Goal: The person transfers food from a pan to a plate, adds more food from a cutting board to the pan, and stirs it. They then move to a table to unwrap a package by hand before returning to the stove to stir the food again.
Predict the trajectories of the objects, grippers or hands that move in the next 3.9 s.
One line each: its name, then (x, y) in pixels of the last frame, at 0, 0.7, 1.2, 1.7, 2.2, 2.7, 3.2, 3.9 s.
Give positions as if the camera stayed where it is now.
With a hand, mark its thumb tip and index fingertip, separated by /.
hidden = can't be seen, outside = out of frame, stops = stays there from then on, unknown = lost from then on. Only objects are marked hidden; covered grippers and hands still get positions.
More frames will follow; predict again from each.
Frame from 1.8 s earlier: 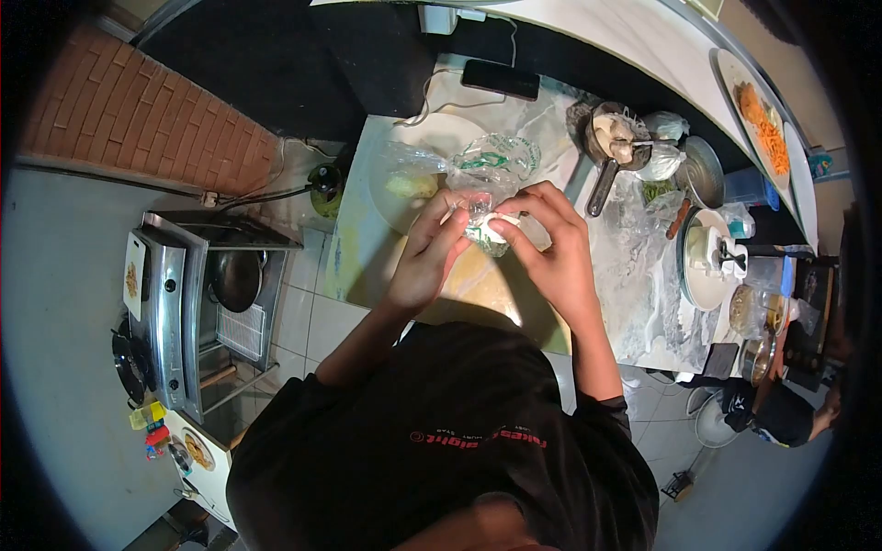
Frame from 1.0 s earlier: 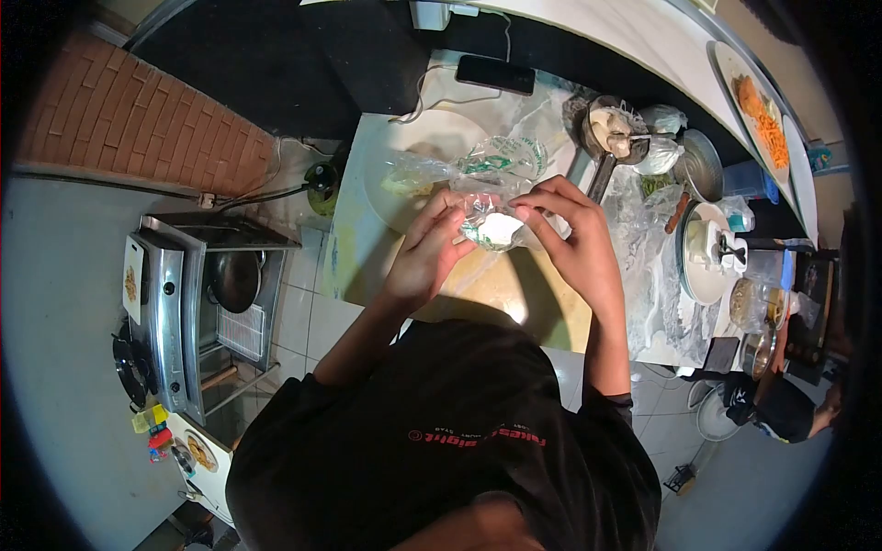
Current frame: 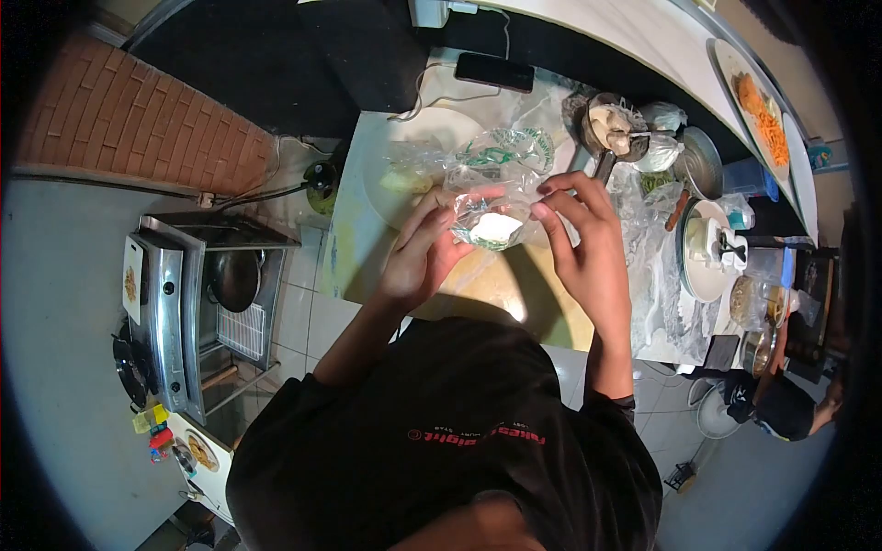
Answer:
white block in clear green-printed plastic wrapper: (493, 223) (478, 221) (472, 222) (485, 206) (506, 218) (506, 211) (509, 208) (506, 199)
left hand: (445, 205)/(477, 195) (442, 215)/(483, 187) (451, 216)/(467, 211) (465, 214)/(474, 202) (462, 205)/(473, 193) (478, 202)/(488, 194) (467, 203)/(483, 194) (483, 199)/(487, 174)
right hand: (542, 213)/(543, 201) (491, 245)/(495, 213) (473, 245)/(486, 216) (492, 238)/(506, 199) (506, 233)/(518, 210) (501, 225)/(515, 196) (513, 216)/(524, 193) (506, 208)/(513, 183)

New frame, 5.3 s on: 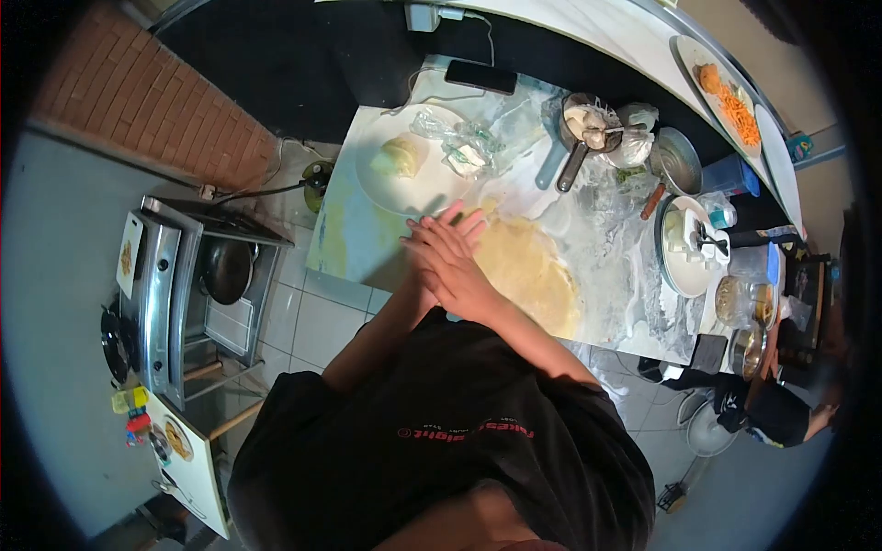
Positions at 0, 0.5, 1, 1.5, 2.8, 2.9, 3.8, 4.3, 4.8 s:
left hand: (418, 225)/(438, 203) (453, 401)/(431, 376) (334, 487)/(327, 473) (225, 478)/(231, 472) (137, 389)/(143, 393) stops
right hand: (428, 276)/(415, 244) (498, 434)/(466, 421) (379, 500)/(355, 497) (245, 463)/(248, 461) (109, 346)/(107, 339) (108, 341)/(105, 332) (111, 341)/(109, 333) (100, 352)/(101, 348) (92, 352)/(94, 349)

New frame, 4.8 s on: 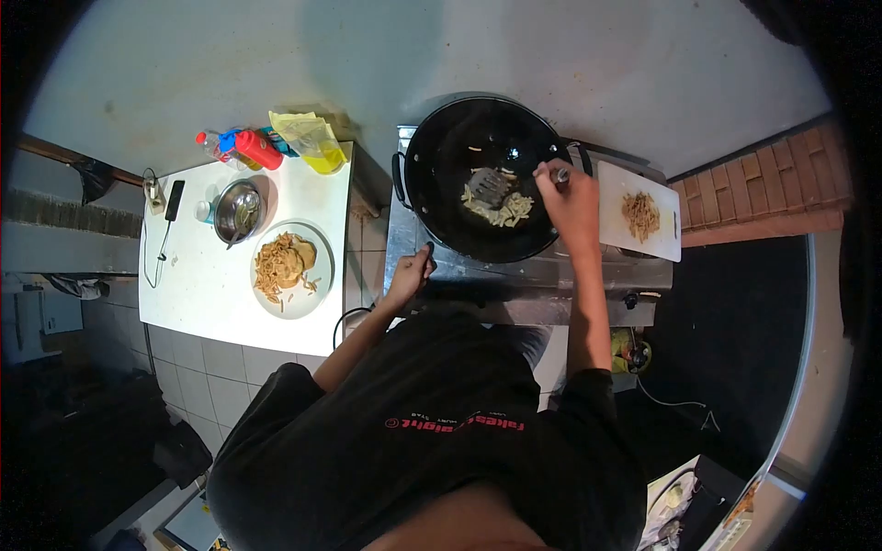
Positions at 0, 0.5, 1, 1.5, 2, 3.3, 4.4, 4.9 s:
slotted metal spatula: (513, 183) (504, 152) (504, 154) (551, 180) (509, 180) (527, 193) (522, 196) (517, 195)
heap of pale fried dough strips: (496, 202) (487, 187) (487, 189) (486, 188) (465, 186) (483, 186) (473, 190) (482, 191)
right hand: (540, 166)/(547, 177) (523, 165)/(523, 151) (521, 163)/(519, 146) (552, 163)/(563, 164) (535, 162)/(537, 173) (540, 222)/(537, 219) (527, 223)/(525, 220) (523, 228)/(521, 225)

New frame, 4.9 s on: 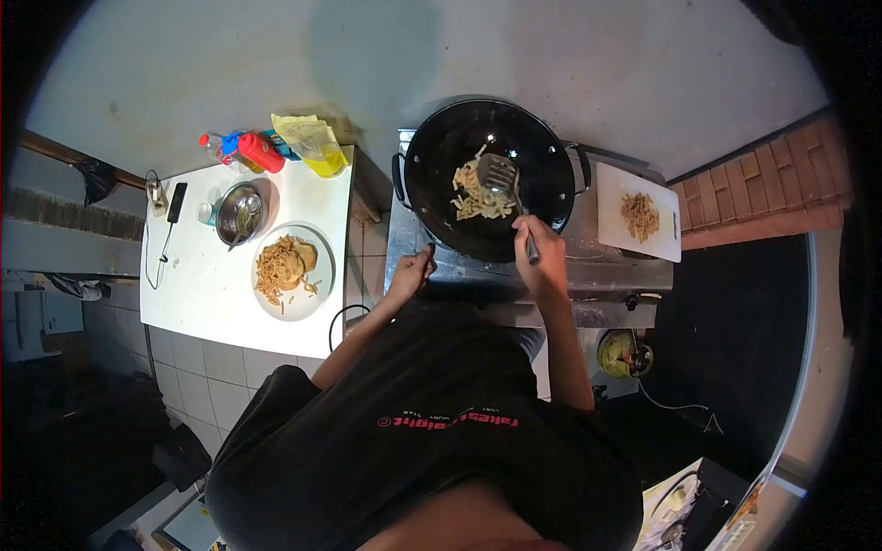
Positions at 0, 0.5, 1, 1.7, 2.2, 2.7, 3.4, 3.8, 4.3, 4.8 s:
slotted metal spatula: (515, 196) (521, 195) (521, 191) (521, 183) (524, 184) (522, 184) (531, 180) (523, 179) (528, 181) (522, 176)
right hand: (522, 227)/(520, 224) (536, 215)/(533, 217) (541, 199)/(536, 202) (526, 196)/(524, 200) (526, 199)/(524, 202) (525, 198)/(523, 203) (548, 184)/(543, 186) (540, 177)/(535, 179) (544, 172)/(541, 174) (538, 168)/(536, 170)

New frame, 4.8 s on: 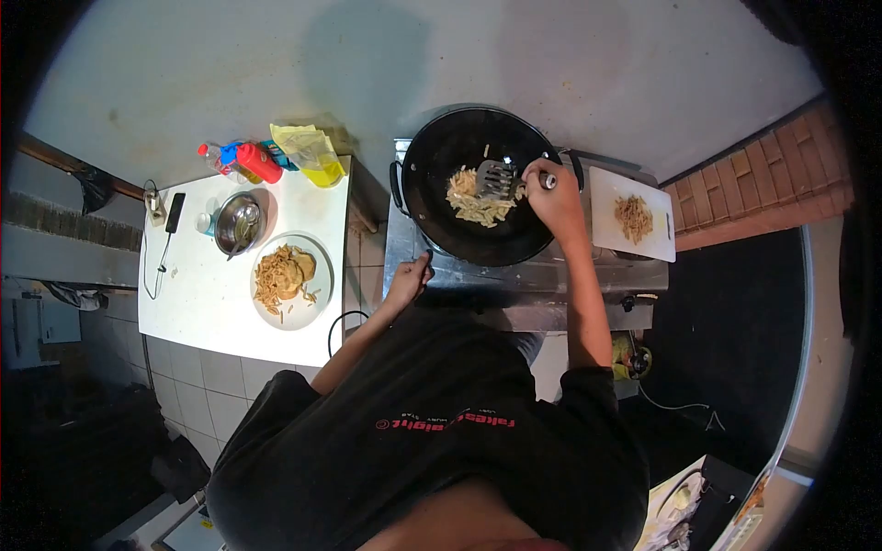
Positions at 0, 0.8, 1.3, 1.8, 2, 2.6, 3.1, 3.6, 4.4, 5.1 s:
slotted metal spatula: (517, 180) (501, 179) (512, 169) (502, 182) (501, 181) (498, 176) (505, 179) (509, 185) (487, 176) (494, 190)
right hand: (532, 172)/(530, 174) (540, 162)/(534, 173) (537, 162)/(532, 166) (507, 186)/(507, 185) (503, 184)/(505, 182) (508, 175)/(505, 179) (526, 178)/(519, 184) (517, 191)/(517, 189) (498, 196)/(497, 190) (506, 221)/(500, 195)

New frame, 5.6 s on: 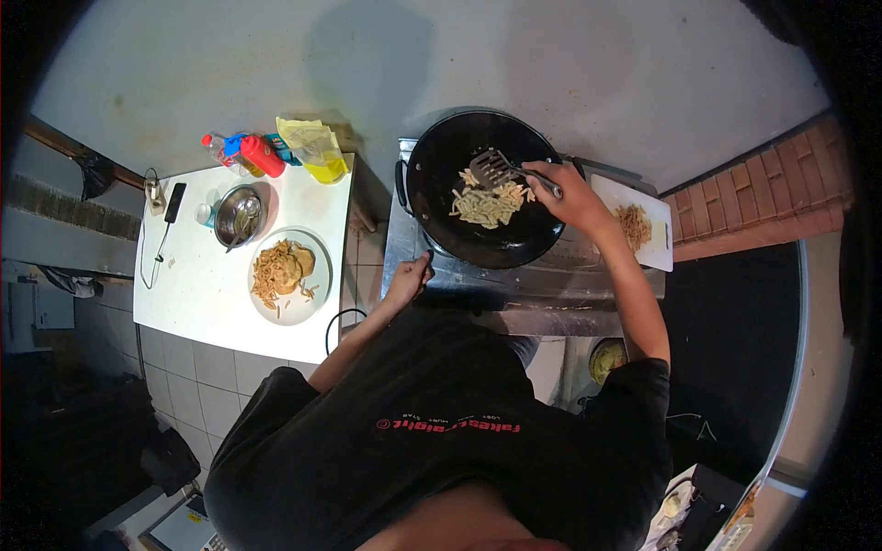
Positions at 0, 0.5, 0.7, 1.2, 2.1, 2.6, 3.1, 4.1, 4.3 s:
slotted metal spatula: (513, 171) (506, 172) (502, 176) (498, 174) (501, 176) (501, 180) (514, 180) (523, 144) (520, 158)
right hand: (529, 183)/(529, 170) (512, 186)/(515, 177) (512, 189)/(512, 177) (503, 195)/(502, 176) (510, 194)/(505, 179) (507, 188)/(508, 181) (520, 174)/(522, 175) (527, 151)/(528, 140) (526, 162)/(526, 152)

